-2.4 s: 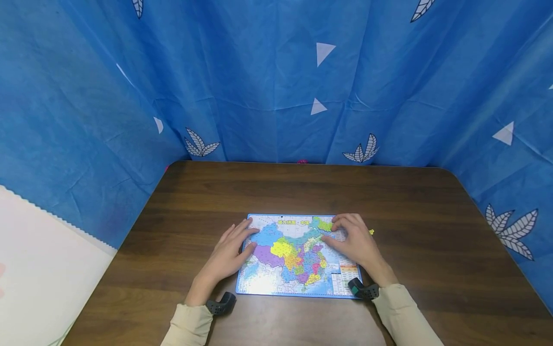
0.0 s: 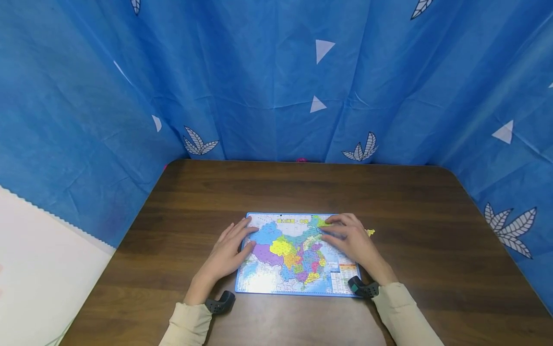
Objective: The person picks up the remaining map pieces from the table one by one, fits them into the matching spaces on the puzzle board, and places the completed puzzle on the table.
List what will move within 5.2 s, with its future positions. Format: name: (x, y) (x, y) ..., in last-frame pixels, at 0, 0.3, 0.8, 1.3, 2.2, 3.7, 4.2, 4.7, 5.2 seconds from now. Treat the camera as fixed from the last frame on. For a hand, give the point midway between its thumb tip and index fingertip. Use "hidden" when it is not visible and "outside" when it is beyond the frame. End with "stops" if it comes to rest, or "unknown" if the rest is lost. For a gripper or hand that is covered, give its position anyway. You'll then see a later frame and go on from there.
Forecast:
China map puzzle board: (299, 254) (299, 254) (299, 254) (299, 254) (283, 256) (296, 250) (303, 253) stops
yellow map piece: (370, 232) (370, 232) (370, 232) hidden hidden (378, 228) (375, 226) (367, 226) (354, 227)
right hand: (322, 236) (321, 237) (319, 235) (344, 230) (341, 240) (384, 230) (382, 229) (372, 225) (356, 231)

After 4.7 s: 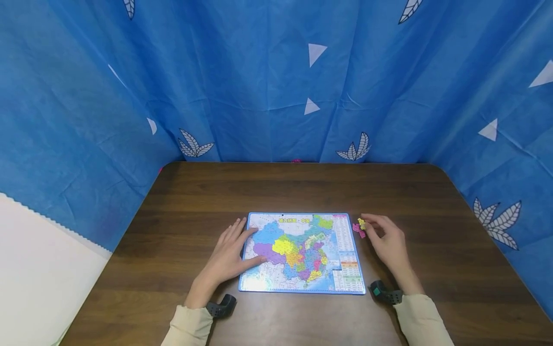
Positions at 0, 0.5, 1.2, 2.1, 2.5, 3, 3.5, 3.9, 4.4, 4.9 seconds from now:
yellow map piece: (362, 223) (349, 225) (327, 227) (312, 237) (311, 241) stops
right hand: (367, 222) (351, 229) (326, 227) (312, 241) (312, 244) (312, 242) (313, 247) (313, 246) (329, 232) (361, 227)

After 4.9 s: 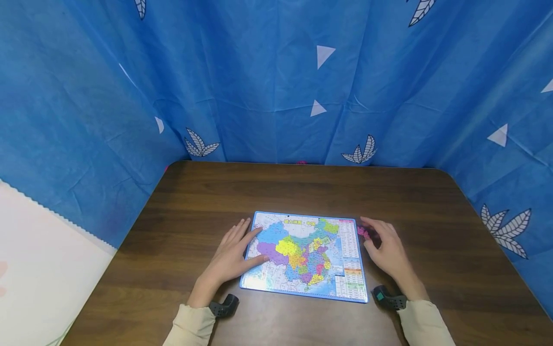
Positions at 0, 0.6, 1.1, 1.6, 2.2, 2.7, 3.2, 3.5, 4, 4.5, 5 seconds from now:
pink map piece: (365, 235) (368, 235) (368, 234) (365, 233) (364, 234) (358, 232) (341, 234) (338, 235) (318, 242) (313, 243) (311, 248)
right hand: (365, 230) (369, 233) (371, 234) (373, 235) (372, 236) (365, 233) (346, 234) (342, 236) (320, 241) (314, 242) (312, 248)

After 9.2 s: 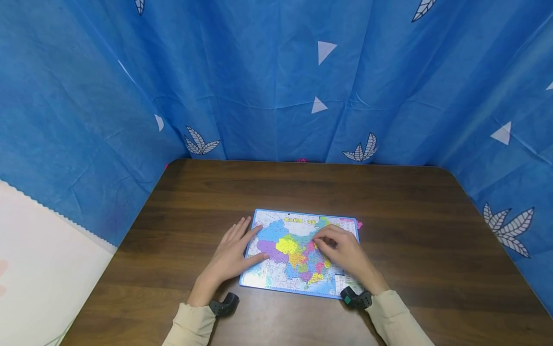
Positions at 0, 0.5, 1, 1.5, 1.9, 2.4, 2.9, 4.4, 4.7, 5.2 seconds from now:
right hand: (313, 245) (313, 244) (313, 244) (313, 244) (313, 244) (313, 244) (314, 243) (313, 243) (322, 235) (347, 223)

